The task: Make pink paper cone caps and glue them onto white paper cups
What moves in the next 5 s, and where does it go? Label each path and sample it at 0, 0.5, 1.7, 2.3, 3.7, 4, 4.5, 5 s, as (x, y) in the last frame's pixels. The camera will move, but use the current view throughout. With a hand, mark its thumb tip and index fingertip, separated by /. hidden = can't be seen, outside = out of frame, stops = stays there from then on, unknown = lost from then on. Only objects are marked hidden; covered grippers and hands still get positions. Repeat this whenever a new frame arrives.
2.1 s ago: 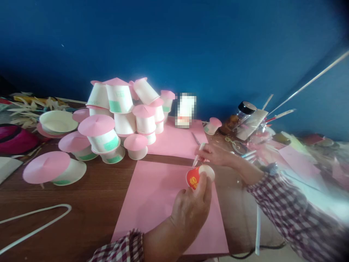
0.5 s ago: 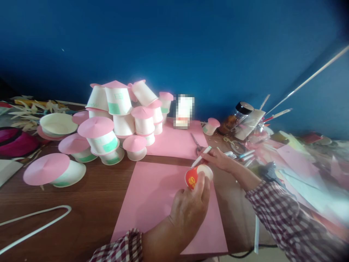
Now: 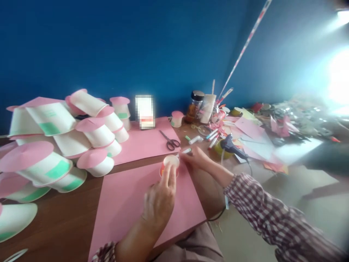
white marker with green end: (184, 152) (193, 164) (201, 147) (153, 154) (159, 151) (165, 149) (185, 151) (195, 166)
right hand: (179, 154)/(179, 156) (191, 167)/(188, 164) (204, 144)/(201, 146) (151, 152)/(157, 155) (157, 148)/(161, 152) (162, 146)/(167, 150) (183, 152)/(182, 155) (194, 166)/(192, 168)

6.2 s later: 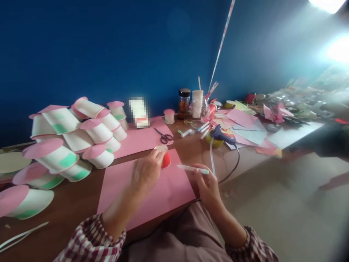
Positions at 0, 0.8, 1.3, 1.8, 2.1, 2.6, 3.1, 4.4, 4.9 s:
white marker with green end: (193, 169) (160, 184) (148, 181) (147, 181) (148, 180) (148, 179) (150, 178) (166, 178) (186, 173)
left hand: (155, 161)/(164, 154) (155, 159)/(165, 161) (154, 161)/(165, 159) (156, 161)/(166, 159) (156, 162)/(167, 159) (157, 161)/(166, 158) (155, 158)/(165, 154) (157, 163)/(164, 164) unknown
right hand: (195, 169)/(193, 168) (163, 188)/(158, 180) (150, 179)/(149, 179) (150, 178)/(150, 177) (149, 178)/(151, 175) (150, 176)/(150, 174) (154, 180)/(152, 180) (165, 182)/(162, 178) (186, 169)/(185, 173)

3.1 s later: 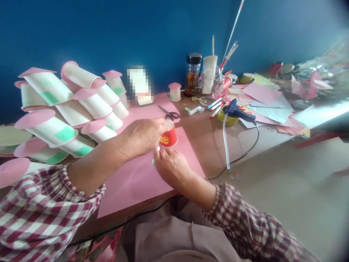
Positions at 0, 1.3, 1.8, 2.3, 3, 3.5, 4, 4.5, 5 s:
white marker with green end: (155, 156) (173, 155) (199, 147) (155, 170) (150, 158) stops
left hand: (159, 134)/(172, 130) (162, 139)/(170, 141) unknown
right hand: (159, 157)/(157, 158) (172, 159)/(168, 155) (200, 143)/(198, 147) (160, 176)/(154, 173) (152, 159)/(152, 158) (153, 157)/(153, 157) (152, 157)/(153, 156) (154, 156)/(152, 156) (150, 158)/(152, 159)

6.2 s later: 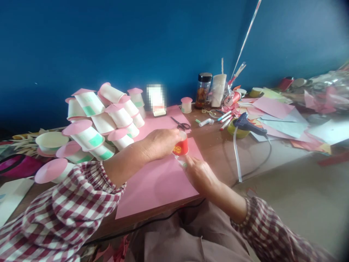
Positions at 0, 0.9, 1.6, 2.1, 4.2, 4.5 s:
white marker with green end: (181, 162) (205, 146) (200, 137) (211, 123) (198, 124) (204, 122)
left hand: (175, 143)/(185, 145) (172, 142)/(186, 142) (174, 141)/(187, 141) (184, 143)/(186, 137) unknown
right hand: (182, 163)/(181, 163) (208, 147)/(204, 147) (201, 139)/(200, 143) (210, 122)/(214, 129) (199, 123)/(197, 125) (204, 123)/(202, 124)

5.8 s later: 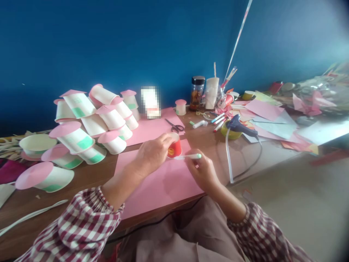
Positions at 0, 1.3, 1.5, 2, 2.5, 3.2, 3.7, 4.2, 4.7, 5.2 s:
white marker with green end: (189, 156) (180, 160) (179, 160) (183, 162) (190, 156) (197, 145) (194, 144) (198, 138) (199, 140) (193, 134)
right hand: (188, 159)/(186, 158) (180, 162)/(178, 157) (180, 162)/(177, 158) (183, 164)/(180, 161) (191, 158)/(187, 158) (196, 146)/(194, 147) (193, 145)/(192, 148) (195, 139)/(198, 146) (196, 141)/(199, 148) (192, 134)/(192, 141)

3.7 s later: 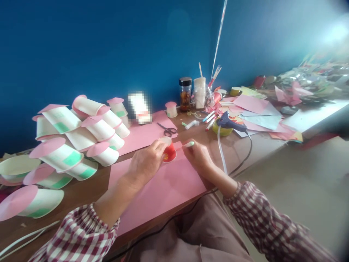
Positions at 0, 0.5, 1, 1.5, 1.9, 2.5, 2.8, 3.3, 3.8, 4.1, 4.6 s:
white marker with green end: (187, 146) (190, 140) (191, 141) (184, 136) (182, 137) (184, 137) (183, 138) (182, 138) (186, 142) (189, 144) (189, 152)
right hand: (186, 147)/(185, 150) (187, 141)/(191, 148) (188, 143)/(192, 150) (183, 137)/(184, 143) (181, 138)/(182, 142) (182, 138)/(184, 142) (182, 139)/(184, 143) (181, 139)/(183, 143) (184, 143)/(186, 148) (186, 145)/(187, 150) (187, 152)/(185, 155)

